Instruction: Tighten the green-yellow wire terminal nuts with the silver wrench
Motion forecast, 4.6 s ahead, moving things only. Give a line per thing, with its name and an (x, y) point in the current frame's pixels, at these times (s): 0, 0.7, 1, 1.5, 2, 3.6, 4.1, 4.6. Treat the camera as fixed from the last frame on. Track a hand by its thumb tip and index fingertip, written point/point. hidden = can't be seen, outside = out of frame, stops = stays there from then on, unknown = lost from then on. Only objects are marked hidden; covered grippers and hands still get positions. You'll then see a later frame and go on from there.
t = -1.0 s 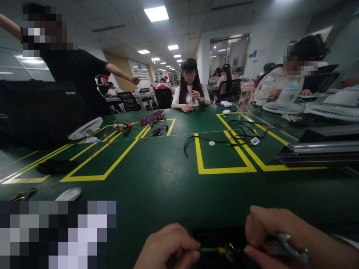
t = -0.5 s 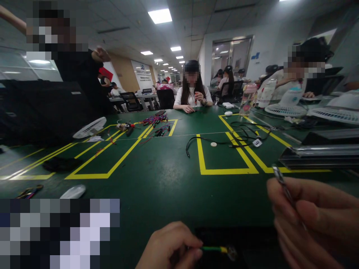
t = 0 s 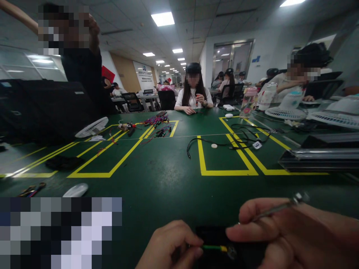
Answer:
silver wrench: (271, 203) (252, 209) (267, 234) (265, 244) (262, 245) (267, 247) (265, 237) (264, 227)

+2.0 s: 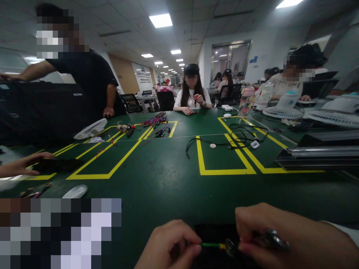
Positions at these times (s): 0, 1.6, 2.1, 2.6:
silver wrench: (260, 241) (264, 243) (263, 233) (261, 223)
right hand: (247, 249)/(252, 252) (241, 240)/(255, 251) unknown

